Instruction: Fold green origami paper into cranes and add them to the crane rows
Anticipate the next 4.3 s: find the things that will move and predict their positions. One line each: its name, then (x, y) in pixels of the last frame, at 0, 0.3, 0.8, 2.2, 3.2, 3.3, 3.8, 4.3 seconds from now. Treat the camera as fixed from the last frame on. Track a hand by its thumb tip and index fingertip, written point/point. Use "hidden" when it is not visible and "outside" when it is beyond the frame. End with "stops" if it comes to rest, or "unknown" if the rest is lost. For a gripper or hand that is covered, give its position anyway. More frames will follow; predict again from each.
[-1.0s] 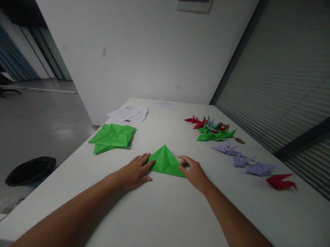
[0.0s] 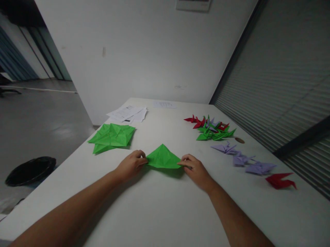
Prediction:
green origami paper sheet: (163, 158) (165, 167) (165, 169) (159, 169) (163, 161) (163, 161) (166, 157) (163, 168)
left hand: (142, 162)/(149, 164) (145, 173)/(151, 166) (151, 181)/(152, 174) (148, 157)/(146, 150) (148, 155)/(145, 151) (147, 154)/(144, 151) (145, 155)/(142, 155) (145, 171)/(154, 166)
right hand: (186, 167)/(176, 164) (186, 169)/(174, 166) (185, 170)/(173, 168) (173, 170)/(176, 172) (181, 160)/(183, 162) (181, 160)/(183, 162) (183, 162)/(182, 160) (183, 176)/(170, 166)

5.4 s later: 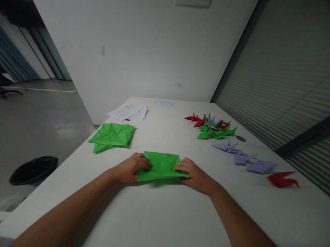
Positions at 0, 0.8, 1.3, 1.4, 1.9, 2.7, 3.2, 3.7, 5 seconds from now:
green origami paper sheet: (162, 167) (165, 164) (165, 165) (165, 165) (164, 166) (162, 165) (164, 166) (164, 165) (170, 168)
left hand: (146, 178)/(154, 174) (148, 164)/(146, 166) (146, 164)/(144, 160) (145, 164)/(146, 161) (146, 165)/(150, 164) (159, 183)/(164, 167) (155, 181)/(160, 165) (148, 174)/(153, 159) (145, 165)/(148, 149)
right hand: (176, 180)/(172, 172) (177, 167)/(179, 165) (179, 167)/(181, 156) (178, 168)/(181, 156) (178, 168)/(177, 162) (164, 177)/(162, 163) (172, 182)/(170, 163) (176, 172)/(175, 159) (183, 162)/(186, 164)

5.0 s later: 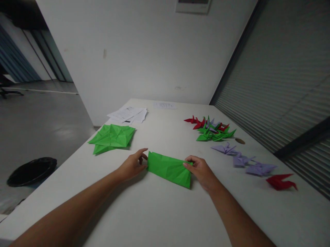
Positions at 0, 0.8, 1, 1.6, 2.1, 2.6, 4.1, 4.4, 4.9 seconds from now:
green origami paper sheet: (169, 169) (167, 166) (166, 167) (164, 169) (164, 167) stops
left hand: (144, 166)/(148, 150) (159, 179)/(164, 175) (155, 176)/(155, 179) (141, 171)/(153, 168) (142, 170)/(150, 169) (145, 165)/(142, 168) (146, 167)/(149, 167) (147, 170)/(157, 163) (146, 169)/(152, 160)
right hand: (182, 163)/(185, 165) (161, 184)/(163, 188) (158, 195)/(161, 185) (184, 174)/(173, 167) (186, 174)/(176, 172) (179, 173)/(179, 174) (178, 168)/(181, 169) (178, 169)/(167, 164) (181, 174)/(170, 164)

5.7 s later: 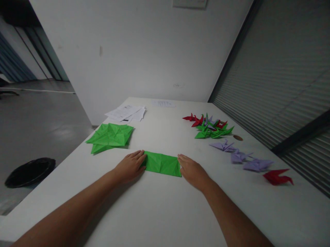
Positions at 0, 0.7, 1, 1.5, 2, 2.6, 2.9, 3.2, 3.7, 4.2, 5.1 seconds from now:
green origami paper sheet: (161, 164) (161, 164) (162, 162) (160, 163) (157, 169) (159, 170) (160, 171) (158, 172) (157, 171) (161, 172) (157, 165)
left hand: (144, 167)/(147, 156) (143, 164)/(145, 149) (143, 160)/(144, 155) (139, 162)/(143, 160) (139, 166)/(145, 169) (143, 172)/(148, 168) (143, 164)/(145, 157) (138, 187)/(145, 159) (137, 163)/(141, 148) (145, 159)/(143, 148) (147, 160)/(147, 155)
right hand: (183, 167)/(175, 160) (178, 165)/(177, 152) (180, 161)/(178, 158) (174, 177)/(173, 176) (169, 198)/(165, 188) (169, 204)/(164, 186) (179, 161)/(178, 156) (178, 162)/(178, 155) (177, 163)/(183, 165) (174, 166)/(172, 162) (170, 165)/(170, 164)

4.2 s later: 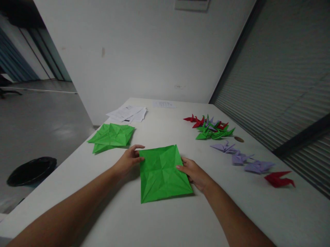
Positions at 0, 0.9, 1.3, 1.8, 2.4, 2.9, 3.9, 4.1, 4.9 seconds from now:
green origami paper sheet: (162, 172) (159, 165) (158, 167) (158, 171) (159, 168) (158, 165) (162, 151) (161, 150) (160, 162)
left hand: (146, 159)/(144, 149) (149, 160)/(149, 155) (150, 159)/(150, 156) (151, 163)/(153, 157) (148, 161)/(149, 155) (147, 159)/(149, 154) (144, 160)/(143, 149) (145, 156)/(138, 145) (147, 159)/(145, 158)
right hand: (175, 166)/(173, 163) (171, 165)/(171, 164) (169, 169)/(168, 166) (168, 168)/(166, 163) (173, 166)/(170, 163) (174, 164)/(169, 161) (177, 163)/(183, 146) (176, 167)/(181, 154) (174, 168)/(174, 168)

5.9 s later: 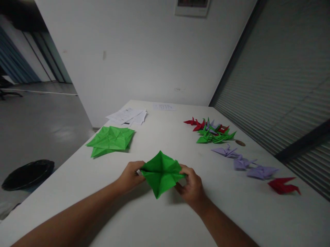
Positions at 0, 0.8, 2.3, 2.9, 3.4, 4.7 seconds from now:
green origami paper sheet: (161, 174) (159, 177) (159, 190) (158, 186) (158, 188) (162, 195)
left hand: (150, 176)/(151, 173) (152, 179)/(152, 179) (158, 185)/(159, 186) stops
right hand: (172, 181)/(177, 174) (166, 178)/(165, 176) (164, 183)/(161, 186) (164, 182)/(161, 188) (164, 184)/(161, 190) (166, 181)/(163, 187)

